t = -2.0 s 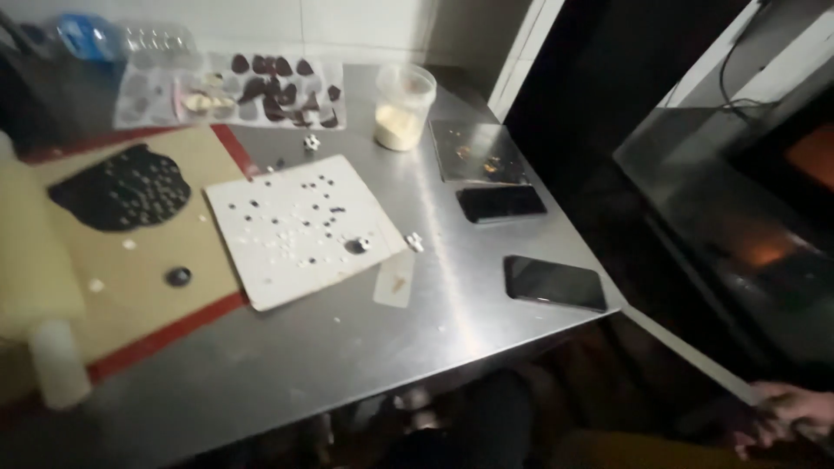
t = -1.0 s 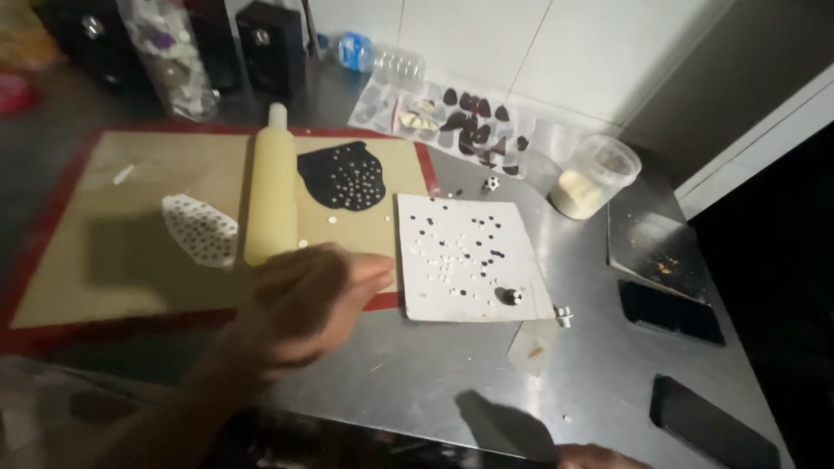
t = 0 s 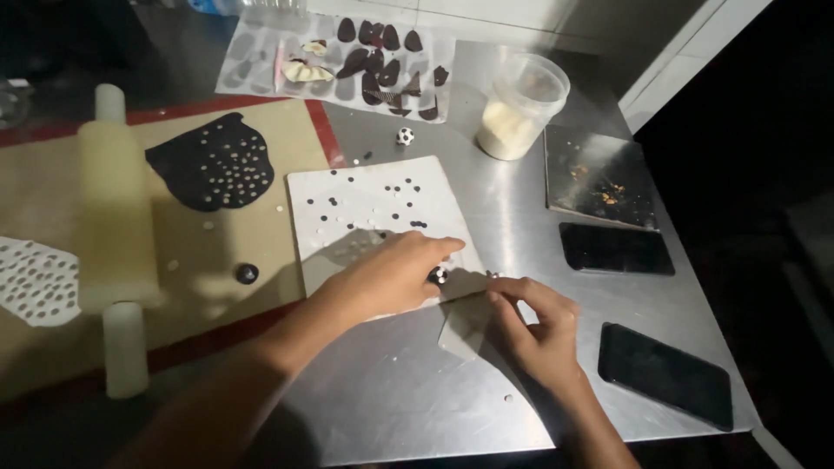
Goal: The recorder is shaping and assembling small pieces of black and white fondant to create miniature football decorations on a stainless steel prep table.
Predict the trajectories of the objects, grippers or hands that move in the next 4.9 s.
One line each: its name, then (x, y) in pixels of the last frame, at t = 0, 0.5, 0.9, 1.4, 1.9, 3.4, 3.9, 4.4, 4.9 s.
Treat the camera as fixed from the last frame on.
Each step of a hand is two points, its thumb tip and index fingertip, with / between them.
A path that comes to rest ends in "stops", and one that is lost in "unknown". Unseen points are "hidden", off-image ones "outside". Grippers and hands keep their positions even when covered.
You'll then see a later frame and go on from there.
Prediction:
partly decorated black and white fondant football: (438, 275) (384, 261) (301, 363) (331, 404) (311, 398) (299, 417) stops
left hand: (434, 291)/(458, 249) (384, 282)/(390, 214) (293, 382)/(258, 306) (327, 412)/(300, 339) (301, 418)/(280, 342) (285, 430)/(261, 377) (284, 423)/(261, 379) (288, 423)/(267, 379) (289, 418)/(266, 377)
right hand: (498, 296)/(494, 285) (495, 302)/(492, 287) (457, 242)/(455, 225) (409, 186)/(406, 175) (409, 186)/(406, 180) (338, 431)/(333, 426) (326, 428)/(324, 422) (322, 421)/(317, 419) (320, 415)/(317, 412)

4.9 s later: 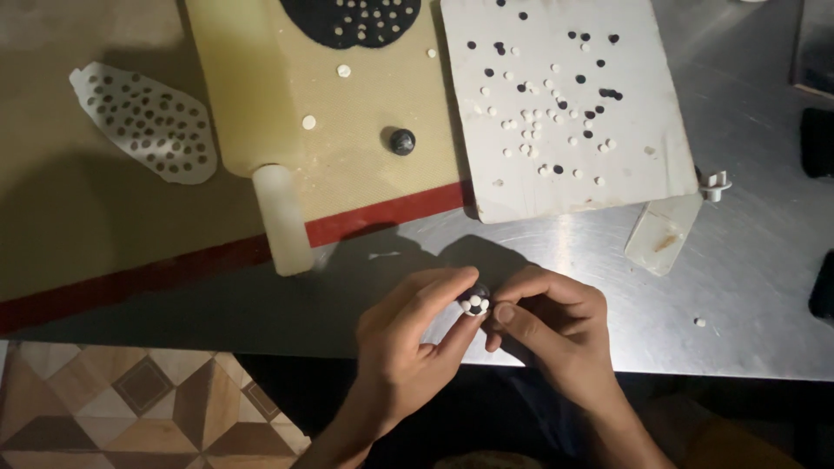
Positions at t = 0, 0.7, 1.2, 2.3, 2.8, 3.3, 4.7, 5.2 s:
partly decorated black and white fondant football: (476, 302) (478, 312) (481, 315) (474, 314) (478, 322) (472, 318) (464, 287) (465, 302)
left hand: (478, 312)/(468, 267) (484, 321)/(472, 283) (491, 327)/(475, 288) (483, 327)/(465, 274) (496, 335)/(474, 285) (494, 328)/(468, 292) (479, 304)/(456, 273) (478, 312)/(455, 283)
right hand: (503, 310)/(499, 306) (501, 319)/(503, 314) (498, 324)/(503, 315) (491, 324)/(498, 318) (502, 315)/(502, 308) (511, 311)/(506, 305) (562, 251)/(559, 241) (504, 304)/(506, 304)

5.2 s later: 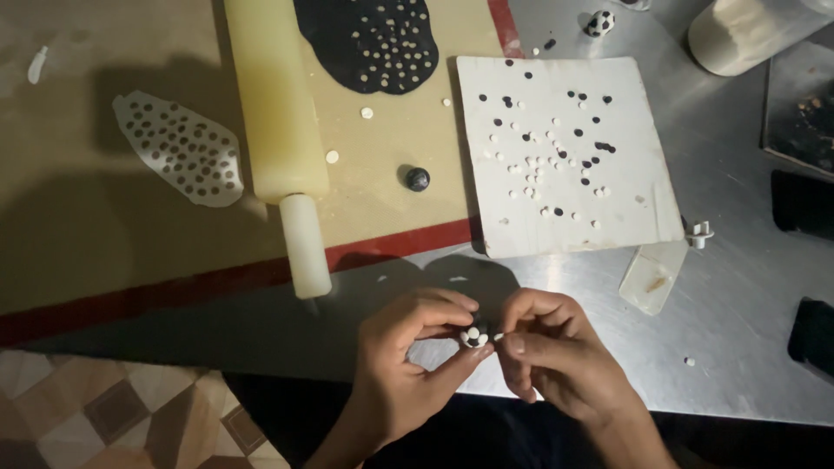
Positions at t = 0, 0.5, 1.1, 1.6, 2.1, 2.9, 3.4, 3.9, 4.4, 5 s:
left hand: (486, 345)/(465, 316) (484, 344)/(466, 323) (484, 345)/(472, 323) (484, 347)/(475, 324) (487, 348)/(481, 322) (493, 347)/(488, 319) (494, 350)/(491, 320) (494, 352)/(493, 320) (494, 349)/(490, 320) (491, 348)/(487, 317)
right hand: (510, 338)/(511, 338) (505, 338)/(507, 336) (501, 339)/(507, 335) (503, 340)/(513, 336) (507, 339)/(514, 335) (594, 152)/(609, 147) (588, 159)/(607, 153) (599, 151)/(594, 142) (595, 160)/(589, 146) (593, 166)/(587, 151)

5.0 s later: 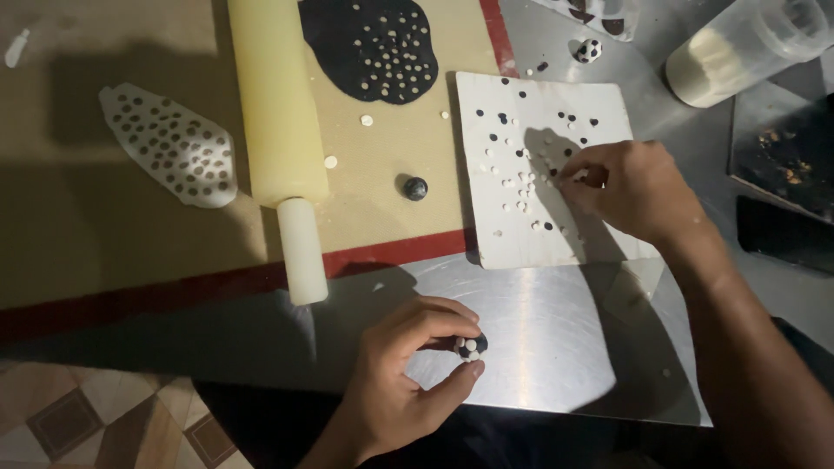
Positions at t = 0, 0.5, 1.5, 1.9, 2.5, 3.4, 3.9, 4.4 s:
right hand: (572, 189)/(566, 174) (570, 187)/(568, 178) (560, 188)/(559, 176) (559, 206)/(561, 200) (562, 202)/(572, 199) (574, 200)/(565, 200) (576, 216)/(569, 202) (555, 233)/(543, 217)

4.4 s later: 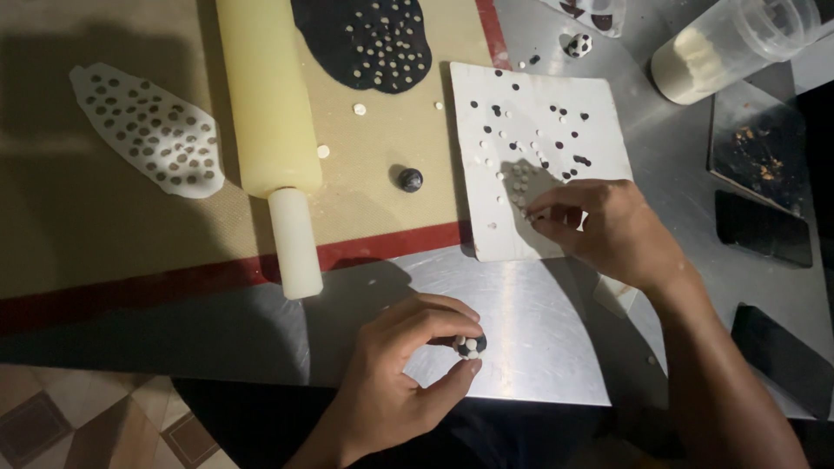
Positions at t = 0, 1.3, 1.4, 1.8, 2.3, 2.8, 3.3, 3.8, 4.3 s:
right hand: (543, 226)/(532, 210) (572, 242)/(571, 230) (580, 234)/(579, 223) (565, 240)/(564, 226) (562, 244)/(563, 231) (575, 267)/(568, 247) (575, 273)/(561, 246) (577, 251)/(577, 236) (568, 253)/(564, 237)

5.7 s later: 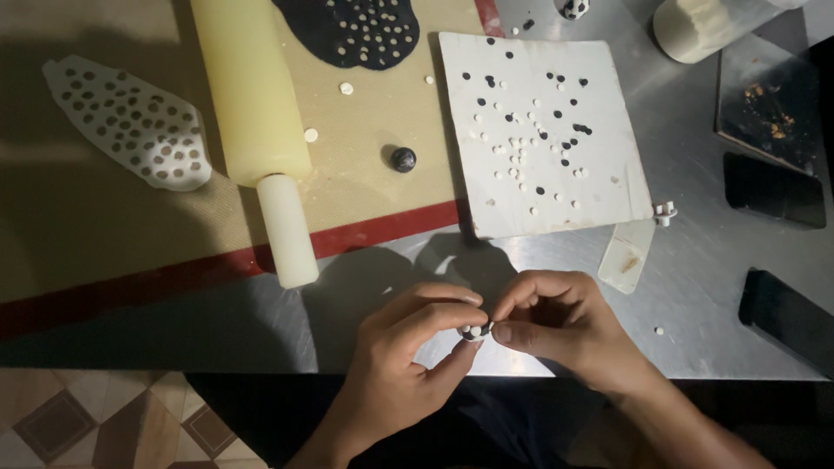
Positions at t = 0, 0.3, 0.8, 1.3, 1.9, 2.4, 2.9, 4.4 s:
right hand: (498, 333)/(497, 323) (496, 330)/(497, 322) (494, 321)/(494, 318) (502, 324)/(498, 316) (498, 326)/(495, 320) (495, 327)/(494, 320) (498, 340)/(495, 329) (567, 210)/(566, 196)

